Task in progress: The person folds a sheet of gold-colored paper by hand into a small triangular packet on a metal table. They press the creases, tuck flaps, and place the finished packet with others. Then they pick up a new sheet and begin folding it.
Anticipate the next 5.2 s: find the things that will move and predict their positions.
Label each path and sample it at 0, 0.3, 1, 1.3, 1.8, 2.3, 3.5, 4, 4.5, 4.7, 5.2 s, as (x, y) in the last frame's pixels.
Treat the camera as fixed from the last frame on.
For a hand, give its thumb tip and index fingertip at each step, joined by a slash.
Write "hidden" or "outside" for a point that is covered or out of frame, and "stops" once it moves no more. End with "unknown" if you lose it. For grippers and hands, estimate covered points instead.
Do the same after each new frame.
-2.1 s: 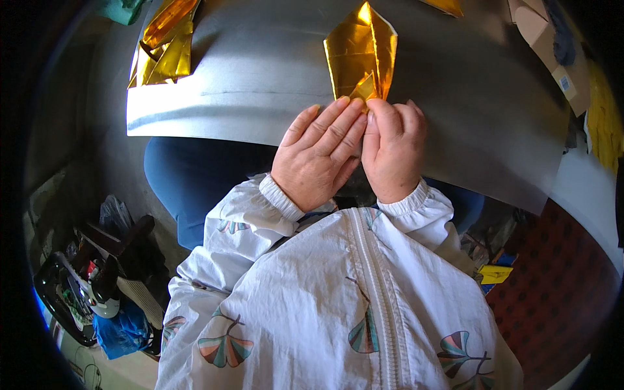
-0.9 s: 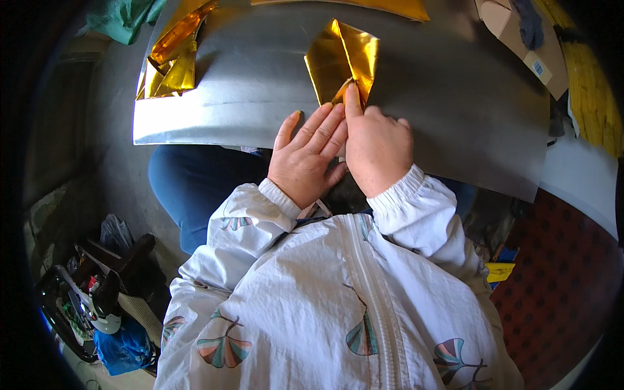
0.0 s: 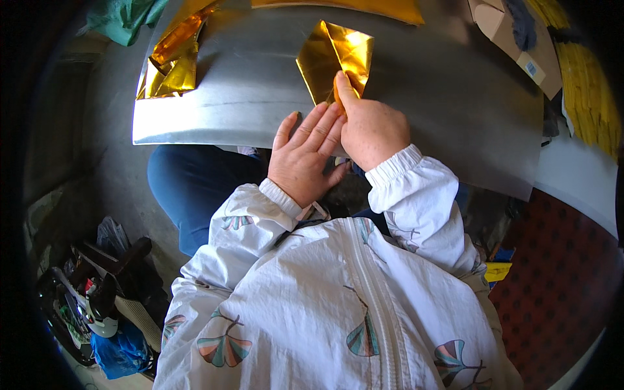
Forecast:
folded gold foil paper: (335, 64) (333, 65) (332, 68) (340, 88) (332, 111) (348, 108) (340, 113) (338, 105) (339, 105) (336, 105) (337, 111)
left hand: (345, 162)/(344, 115) (344, 168)/(341, 119) (347, 165)/(344, 121) (325, 162)/(337, 131) (308, 162)/(322, 142) (295, 127)/(295, 91) (337, 156)/(340, 141) (338, 145)/(334, 136) (331, 125)/(329, 105) (327, 118)/(327, 95) (325, 94)/(344, 75)
right hand: (350, 119)/(343, 80) (353, 127)/(344, 86) (350, 129)/(345, 94) (391, 118)/(375, 90) (337, 154)/(321, 127) (370, 89)/(358, 86) (356, 154)/(352, 130) (354, 134)/(357, 128) (351, 129)/(355, 129) (350, 129)/(356, 131) (347, 127)/(354, 126)

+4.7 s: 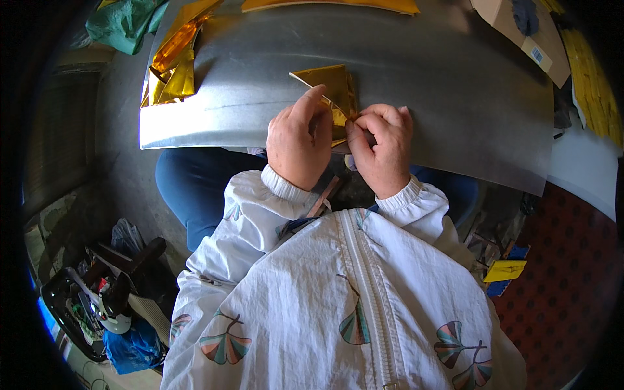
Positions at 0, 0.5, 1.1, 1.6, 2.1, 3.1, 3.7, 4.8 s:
left hand: (324, 115)/(323, 92) (322, 91)/(340, 70) (325, 106)/(333, 79) (341, 146)/(325, 113) (338, 142)/(326, 116) (327, 141)/(318, 127) (327, 138)/(323, 124) (326, 134)/(320, 123)
right hand: (349, 125)/(356, 127) (346, 123)/(354, 121) (352, 112)/(358, 115) (353, 111)/(359, 115) (353, 121)/(363, 123) (352, 112)/(362, 117) (349, 126)/(365, 119) (354, 108)/(364, 112)

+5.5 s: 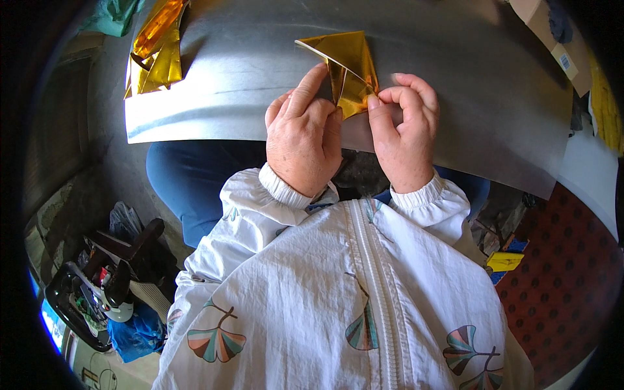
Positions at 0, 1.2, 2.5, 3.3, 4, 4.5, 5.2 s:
folded gold foil paper: (349, 72) (358, 70) (358, 67) (363, 61) (348, 58) stops
left hand: (332, 114)/(330, 108) (326, 120)/(319, 114) (326, 110)/(327, 103) (329, 108)/(326, 100) (330, 104)/(331, 97) (333, 100)/(334, 91) (332, 99)/(332, 92)
right hand: (371, 101)/(382, 101) (379, 99)/(387, 102) (377, 94)/(389, 98) (380, 89)/(391, 94) (367, 96)/(387, 84) (364, 87)/(385, 80) (369, 75)/(386, 80)

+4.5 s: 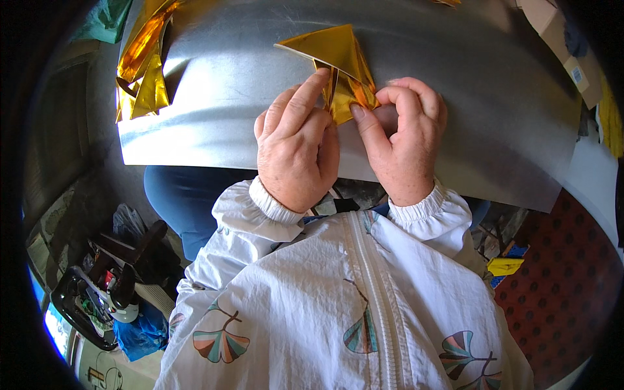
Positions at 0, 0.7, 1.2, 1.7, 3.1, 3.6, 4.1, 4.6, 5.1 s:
left hand: (325, 123)/(326, 114) (325, 121)/(325, 114) (326, 124)/(325, 117) (325, 125)/(324, 118) (330, 123)/(329, 115) (331, 124)/(330, 114) (330, 125)/(329, 115) (329, 126)/(330, 114) (304, 55)/(309, 39)
right hand: (359, 107)/(381, 100) (364, 95)/(382, 100) (369, 87)/(382, 97) (367, 92)/(379, 84) (351, 86)/(339, 59) (358, 88)/(337, 63) (355, 88)/(338, 50) (350, 90)/(342, 52) (357, 91)/(340, 55)

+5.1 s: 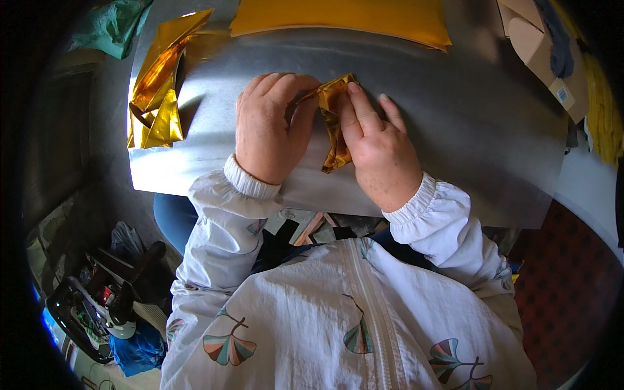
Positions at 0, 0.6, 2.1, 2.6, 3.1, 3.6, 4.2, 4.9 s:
left hand: (310, 100)/(315, 85) (303, 105)/(314, 85) (301, 98)/(315, 79) (303, 96)/(320, 86) (301, 94)/(324, 79) (315, 101)/(331, 83) (313, 103)/(329, 84) (314, 89)/(336, 79)

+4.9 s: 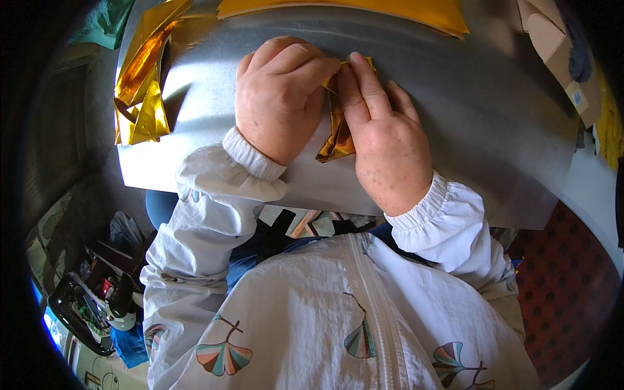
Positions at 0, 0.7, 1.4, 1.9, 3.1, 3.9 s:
left hand: (313, 75)/(338, 64) (307, 85)/(331, 62) (303, 92)/(329, 68) (289, 96)/(308, 73) (313, 130)/(329, 89) (289, 72)/(296, 65)

